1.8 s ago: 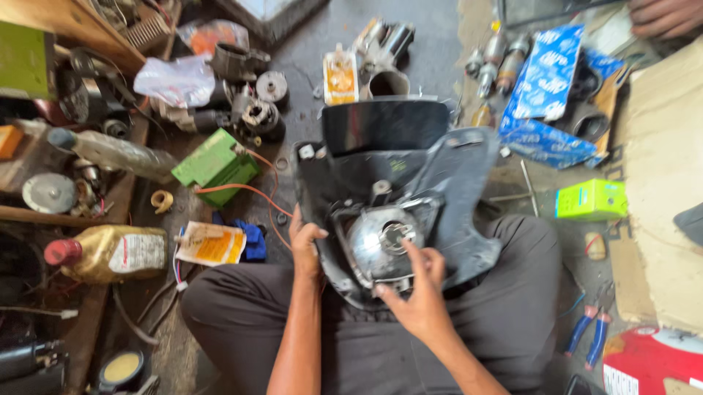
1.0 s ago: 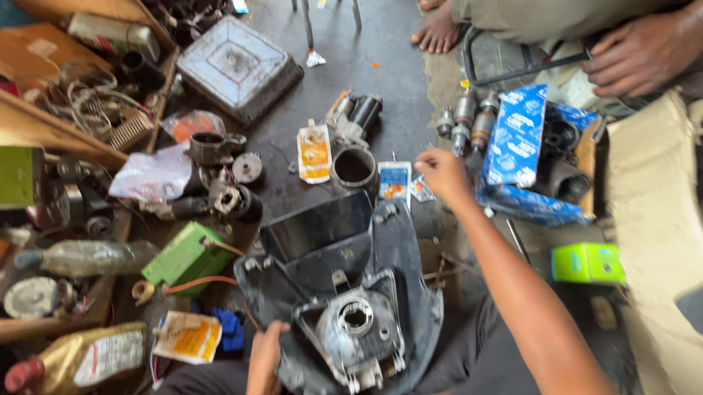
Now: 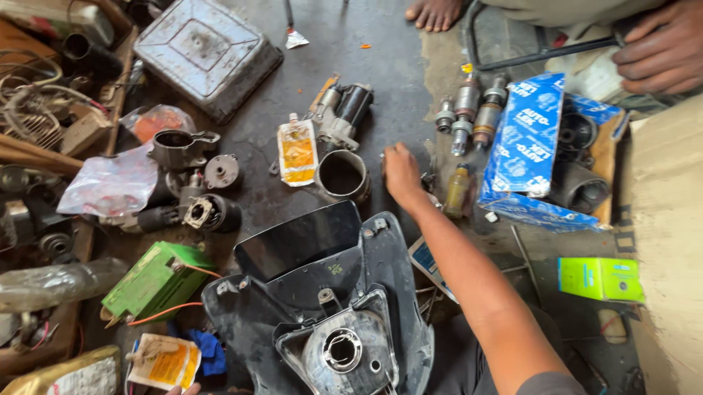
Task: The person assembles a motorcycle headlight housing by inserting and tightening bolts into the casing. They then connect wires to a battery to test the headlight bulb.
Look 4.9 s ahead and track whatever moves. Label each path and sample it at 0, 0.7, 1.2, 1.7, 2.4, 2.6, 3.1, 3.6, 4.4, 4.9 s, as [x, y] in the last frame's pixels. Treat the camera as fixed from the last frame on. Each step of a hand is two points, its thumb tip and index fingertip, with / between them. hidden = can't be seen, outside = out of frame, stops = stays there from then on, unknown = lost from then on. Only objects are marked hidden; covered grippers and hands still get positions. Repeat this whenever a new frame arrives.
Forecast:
small silver bolt: [383, 157] [438, 172] hidden hidden outside outside outside outside outside outside
left hand: [167, 375]/[196, 346] outside/[208, 388] outside outside outside outside outside outside outside outside
right hand: [387, 158]/[387, 154] [437, 181]/[438, 170] outside unknown

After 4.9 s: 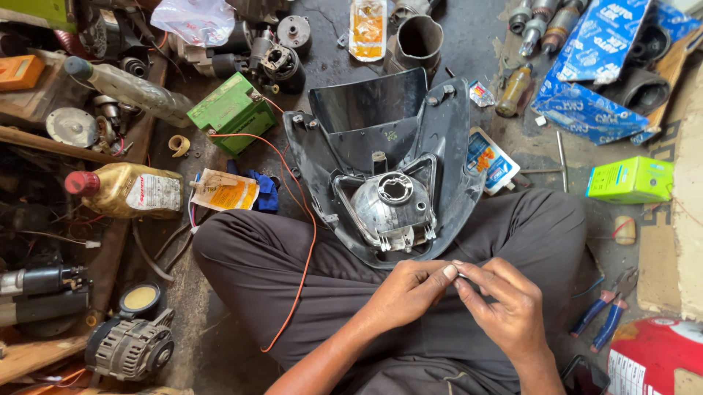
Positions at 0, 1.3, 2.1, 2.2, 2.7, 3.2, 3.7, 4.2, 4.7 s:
small silver bolt: [459, 272] [507, 248] [495, 265] [493, 270] [489, 270] [489, 268] [472, 254] [455, 242] [440, 231]
left hand: [454, 269]/[459, 282] [456, 223]/[472, 230] [489, 250]/[489, 263] [492, 252]/[488, 264] [492, 253]/[483, 266] [491, 253]/[479, 266] [490, 255]/[477, 268] [467, 234]/[459, 241] [439, 225]/[451, 220]
right hand: [460, 281]/[462, 260] [504, 259]/[509, 252] [494, 281]/[485, 256] [508, 275]/[488, 255] [494, 282]/[485, 259] [496, 273]/[485, 260] [498, 270]/[481, 260] [466, 230]/[468, 217] [555, 156]/[557, 157]

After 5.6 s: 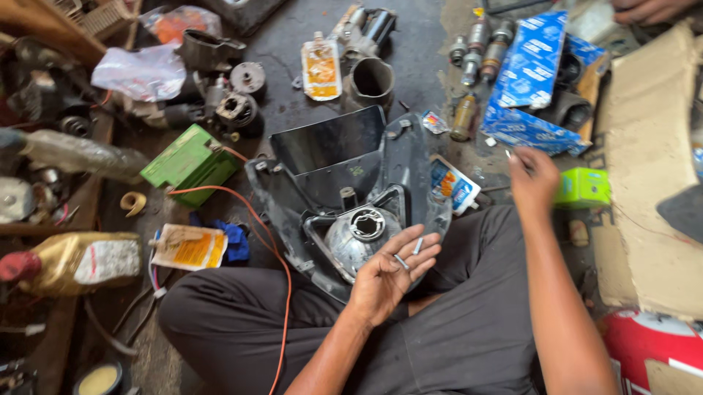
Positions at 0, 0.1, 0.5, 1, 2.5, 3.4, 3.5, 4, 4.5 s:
black headlight housing with chrome reflector: [347, 204] [347, 204] [347, 204] [347, 204] [367, 221] [359, 209] [352, 213] [351, 210] [419, 233]
small silver bolt: [417, 246] [421, 248] [413, 291] hidden hidden [241, 212] [214, 225] hidden hidden
small silver bolt: [401, 261] [404, 263] [366, 273] [309, 288] [290, 263] hidden hidden hidden hidden
left hand: [396, 267]/[422, 230] [394, 266]/[422, 230] [405, 285]/[429, 248] [233, 222]/[244, 211] [319, 250]/[313, 249] [227, 214]/[243, 223] [203, 220]/[218, 219] [279, 219]/[276, 225] [342, 258]/[326, 237]
right hand: [513, 160]/[517, 153] [509, 189]/[513, 181] [427, 288]/[417, 269] [482, 217]/[485, 203] [434, 250]/[446, 228] [444, 238]/[452, 216] [455, 223]/[455, 205] [412, 184]/[406, 180] [508, 265]/[506, 233]

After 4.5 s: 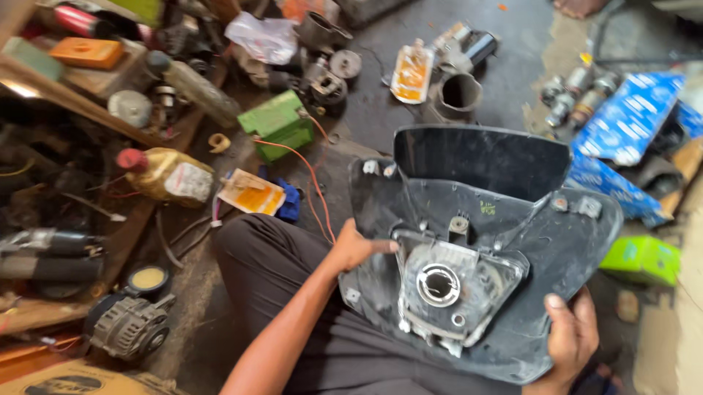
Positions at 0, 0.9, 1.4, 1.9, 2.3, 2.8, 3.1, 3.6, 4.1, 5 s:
black headlight housing with chrome reflector: [472, 247] [524, 263] [503, 250] [509, 253] [517, 248] [504, 242] [496, 243] [498, 242] [488, 233] [490, 232]
left hand: [393, 245]/[384, 223] [419, 262]/[430, 223] [416, 259]/[430, 210] [416, 258]/[431, 212] [414, 256]/[429, 214] [399, 242]/[412, 217] [400, 231]/[408, 216] [399, 234]/[403, 220] stops
right hand: [556, 302]/[563, 273] [498, 277]/[494, 258] [440, 228]/[440, 217] [429, 238]/[421, 226] [424, 244]/[421, 227] [437, 290]/[480, 253] [443, 282]/[477, 258] [445, 284]/[476, 260] [450, 280]/[472, 257] [457, 280]/[478, 251]

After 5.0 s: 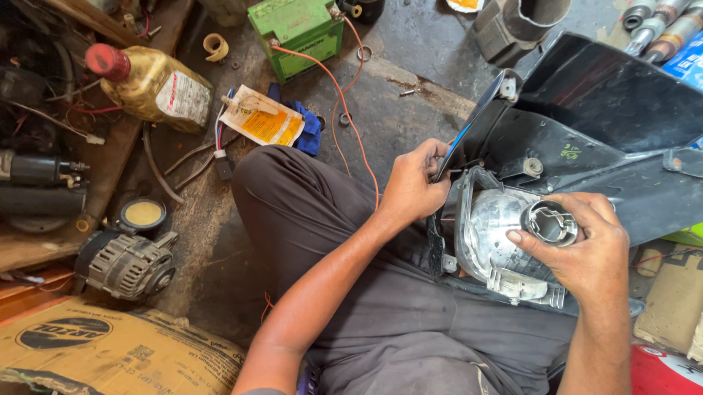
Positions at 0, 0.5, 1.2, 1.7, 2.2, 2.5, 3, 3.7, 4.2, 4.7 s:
black headlight housing with chrome reflector: [560, 181] [563, 179] [563, 180] [576, 197] [589, 212] [590, 208] [585, 206] [576, 205] [557, 185] [588, 199]
small silver bolt: [456, 171] [456, 172] [453, 168] [461, 171] hidden hidden hidden [470, 163] [459, 157] hidden
left hand: [446, 173]/[448, 157] [448, 173]/[451, 158] [445, 172]/[445, 160] [453, 172]/[452, 163] [457, 183]/[469, 160] [454, 186]/[468, 157] [456, 186]/[468, 158] [457, 179]/[469, 152] [447, 174]/[453, 150] [471, 196]/[478, 162]
right hand: [512, 234]/[545, 203] [519, 232]/[558, 193] [502, 237]/[530, 205] [493, 246]/[530, 213] [498, 198]/[486, 167] [489, 190]/[476, 164] [495, 192]/[476, 170] [510, 196]/[525, 152] [493, 236]/[541, 214] [518, 240]/[548, 208]

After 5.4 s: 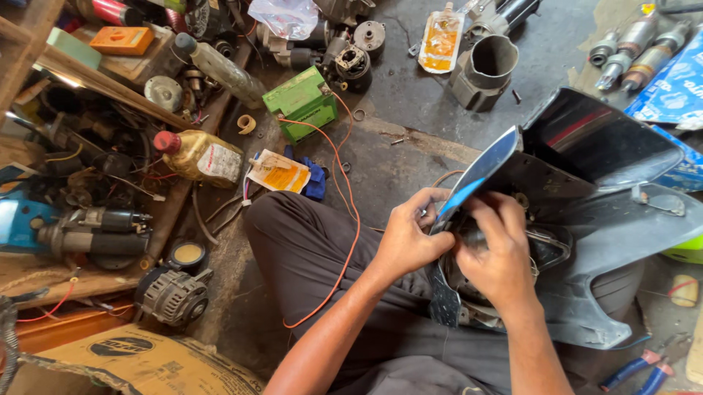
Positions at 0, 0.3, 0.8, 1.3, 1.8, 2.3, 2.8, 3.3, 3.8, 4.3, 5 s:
black headlight housing with chrome reflector: [555, 219] [544, 217] [526, 210] [514, 206] [506, 201] [503, 199] [493, 196] [483, 207] [472, 200] [484, 210] [476, 204]
left hand: [446, 234]/[450, 198] [434, 223]/[440, 193] [415, 212]/[425, 186] [407, 207]/[417, 180] [402, 207]/[406, 187] [396, 213]/[403, 183] [388, 211]/[396, 176] [383, 220]/[391, 184] [384, 216]/[363, 185] [421, 215]/[401, 200] [423, 213]/[399, 199]
right hand: [461, 236]/[467, 197] [447, 230]/[444, 196] [441, 212]/[425, 184] [435, 208]/[432, 170] [453, 256]/[493, 230] [454, 251]/[491, 227] [581, 254]/[651, 235] [530, 232]/[547, 217] [534, 228]/[553, 217] [542, 241]/[562, 230] [552, 237]/[570, 228]

